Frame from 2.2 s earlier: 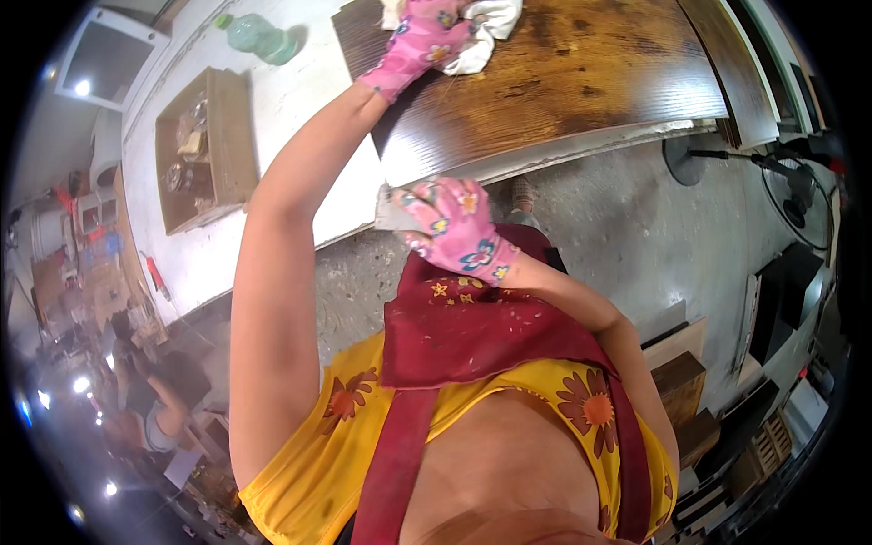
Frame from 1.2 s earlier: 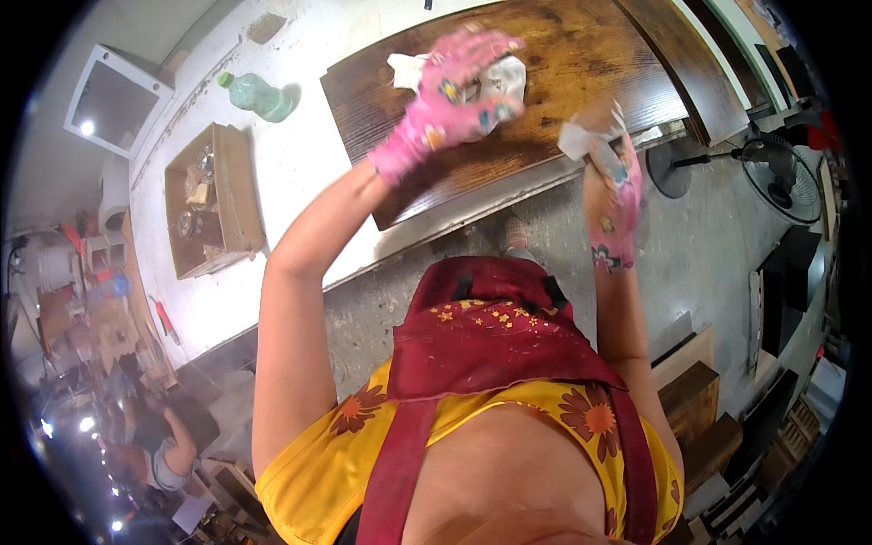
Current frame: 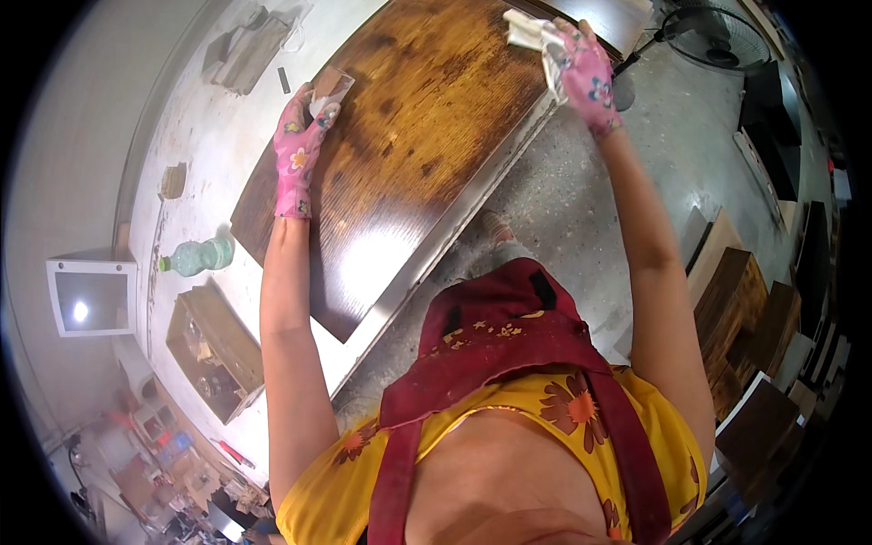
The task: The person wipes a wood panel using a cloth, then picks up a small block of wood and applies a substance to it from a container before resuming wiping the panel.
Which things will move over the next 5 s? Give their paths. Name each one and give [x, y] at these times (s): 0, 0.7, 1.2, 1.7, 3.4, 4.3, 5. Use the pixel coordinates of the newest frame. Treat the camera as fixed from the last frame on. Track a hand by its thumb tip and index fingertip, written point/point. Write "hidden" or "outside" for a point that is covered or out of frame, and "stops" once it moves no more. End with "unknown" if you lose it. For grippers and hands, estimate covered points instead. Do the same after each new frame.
white cloth: [542, 45] [484, 159] [370, 305] [494, 140] outside [305, 111] outside
small folded sandpaper piece: [331, 89] hidden hidden [325, 93] [429, 46] [501, 117] [492, 115]
left hand: [330, 107]/[310, 92] [334, 99]/[309, 91] [331, 96]/[318, 89] [326, 111]/[303, 97] [434, 67]/[405, 50] [482, 136]/[485, 103] [476, 134]/[479, 93]
right hand: [556, 46]/[557, 24] [490, 147]/[477, 115] [332, 348]/[328, 349] [518, 113]/[491, 101] outside [320, 148]/[281, 153] outside

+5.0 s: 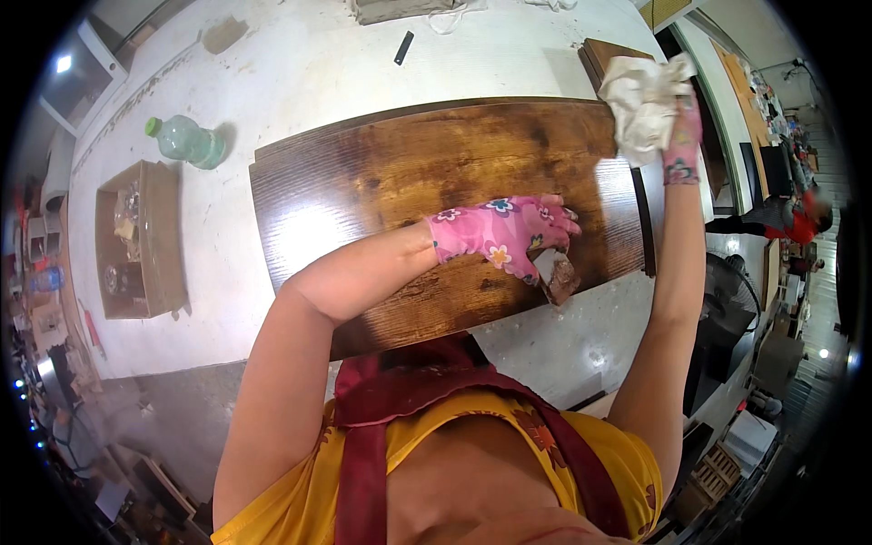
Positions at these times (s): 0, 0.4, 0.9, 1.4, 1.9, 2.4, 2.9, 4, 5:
white cloth: [643, 105] [625, 132] [325, 170] [417, 142] [615, 132] [333, 175] [454, 137] [482, 202] [581, 203]
small folded sandpaper piece: [556, 275] [574, 278] [577, 281] [571, 272] [573, 271] [584, 272] [565, 268] [450, 53] [244, 190]
brown wood-grain panel: [456, 211] [456, 211] [456, 211] [456, 211] [456, 211] [456, 211] [456, 211] [456, 211] [435, 200]
left hand: [533, 278]/[563, 250] [552, 278]/[581, 253] [554, 269]/[576, 249] [549, 271]/[581, 242] [553, 274]/[578, 246] [555, 266]/[580, 240] [544, 272]/[578, 238] [438, 74]/[435, 61] [231, 220]/[241, 192]
right hand: [660, 102]/[653, 76] [625, 123]/[612, 107] [285, 149]/[285, 146] [460, 134]/[420, 114] [623, 116]/[613, 105] [307, 145]/[299, 136] [471, 142]/[445, 108] [443, 264]/[431, 238] [573, 216]/[586, 188]

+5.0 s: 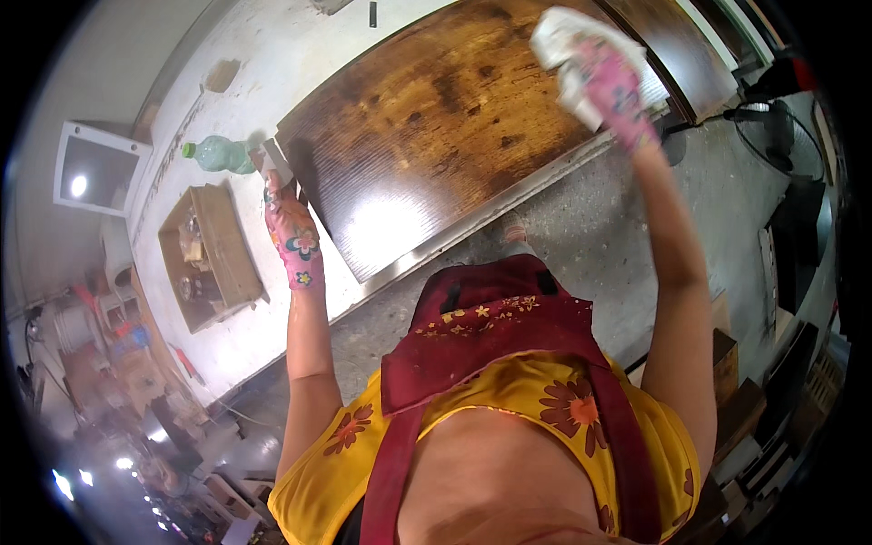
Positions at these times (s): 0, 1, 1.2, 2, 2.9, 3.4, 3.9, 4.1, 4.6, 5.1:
white cloth: [572, 57] [632, 123] [637, 72] [657, 123] [375, 152] [600, 86] [379, 253] [442, 221] [499, 189] [510, 213]
small folded sandpaper piece: [274, 161] [164, 216] [189, 216] [272, 218] [265, 202] [261, 200] [260, 153] [411, 116] [412, 26] [271, 144]
brown wood-grain panel: [450, 116] [419, 132] [409, 74] [461, 148] [472, 115] stops
left hand: [270, 186]/[274, 167] [170, 231]/[172, 214] [149, 230]/[142, 212] [268, 244]/[272, 231] [262, 218]/[271, 203] [261, 217]/[271, 202] [294, 204]/[275, 185] [423, 155]/[399, 124] [528, 189]/[530, 156] [540, 169]/[544, 141]
right hand: [573, 72]/[569, 43] [638, 105]/[638, 89] [647, 57]/[646, 44] [673, 143]/[669, 124] [354, 203]/[320, 166] [598, 75]/[616, 52] [374, 237]/[358, 202] [432, 135]/[414, 101] [427, 39]/[403, 3] [266, 157]/[282, 124]

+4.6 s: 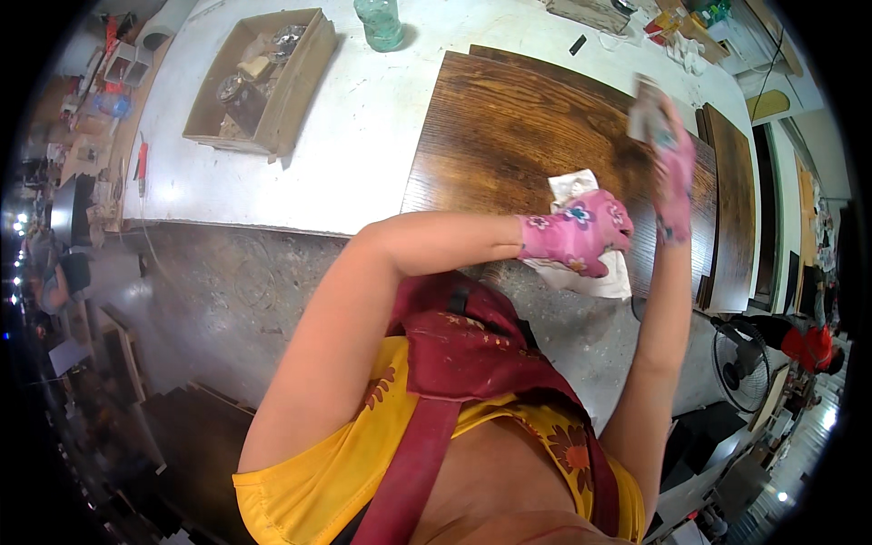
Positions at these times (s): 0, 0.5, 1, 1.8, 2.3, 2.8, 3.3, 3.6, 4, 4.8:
white cloth: [583, 252] [575, 273] [595, 262] [597, 262] [595, 263] [586, 216] [566, 170] [572, 172] [577, 177] [588, 231]
small folded sandpaper piece: [644, 109] [452, 51] [687, 153] [723, 187] [707, 215] [689, 322] [623, 296] [688, 335] [681, 327] [704, 233]
brown wood-grain panel: [559, 170] [559, 170] [559, 170] [559, 170] [559, 170] [559, 170] [559, 170] [559, 170] [559, 170] [524, 199]
left hand: [603, 269]/[622, 251] [619, 263]/[637, 250] [614, 263]/[626, 257] [614, 265]/[626, 260] [611, 262]/[623, 254] [602, 197]/[614, 195] [585, 153]/[598, 141] [588, 153]/[604, 147] [594, 157]/[606, 150] [582, 292]/[632, 295]
right hand: [646, 127]/[653, 91] [443, 56]/[471, 48] [685, 155]/[694, 160] [722, 185]/[728, 196] [708, 219]/[714, 224] [684, 328]/[701, 327] [602, 301]/[641, 299] [680, 335]/[695, 342] [682, 331]/[694, 326] [705, 239]/[713, 228]

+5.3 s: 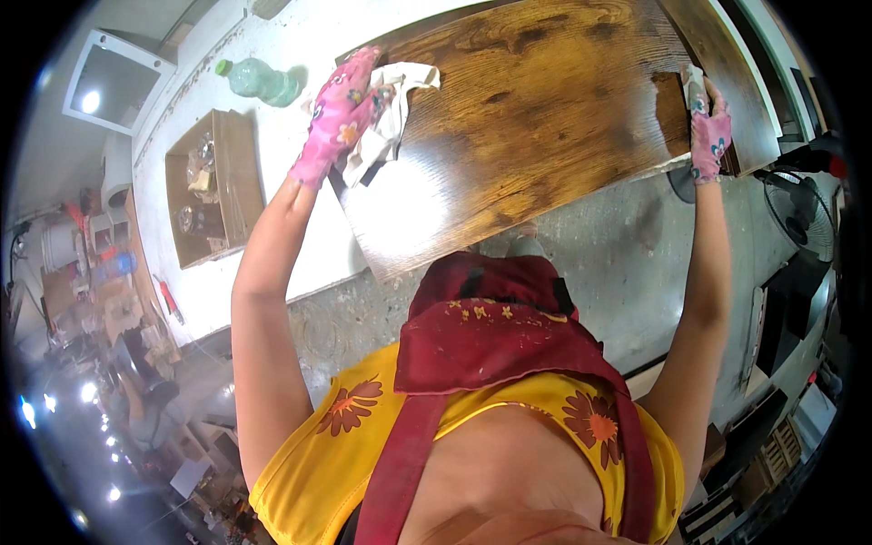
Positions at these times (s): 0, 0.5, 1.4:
white cloth: [386, 112] [557, 40] [626, 95]
small folded sandpaper piece: [695, 90] [689, 90] [572, 21]
brown wood-grain panel: [518, 123] [523, 115] [498, 91]
left hand: [386, 91]/[373, 52] [558, 21]/outside [579, 51]/[555, 24]
right hand: [696, 93]/[705, 78] [691, 97]/[704, 78] [635, 96]/[619, 61]

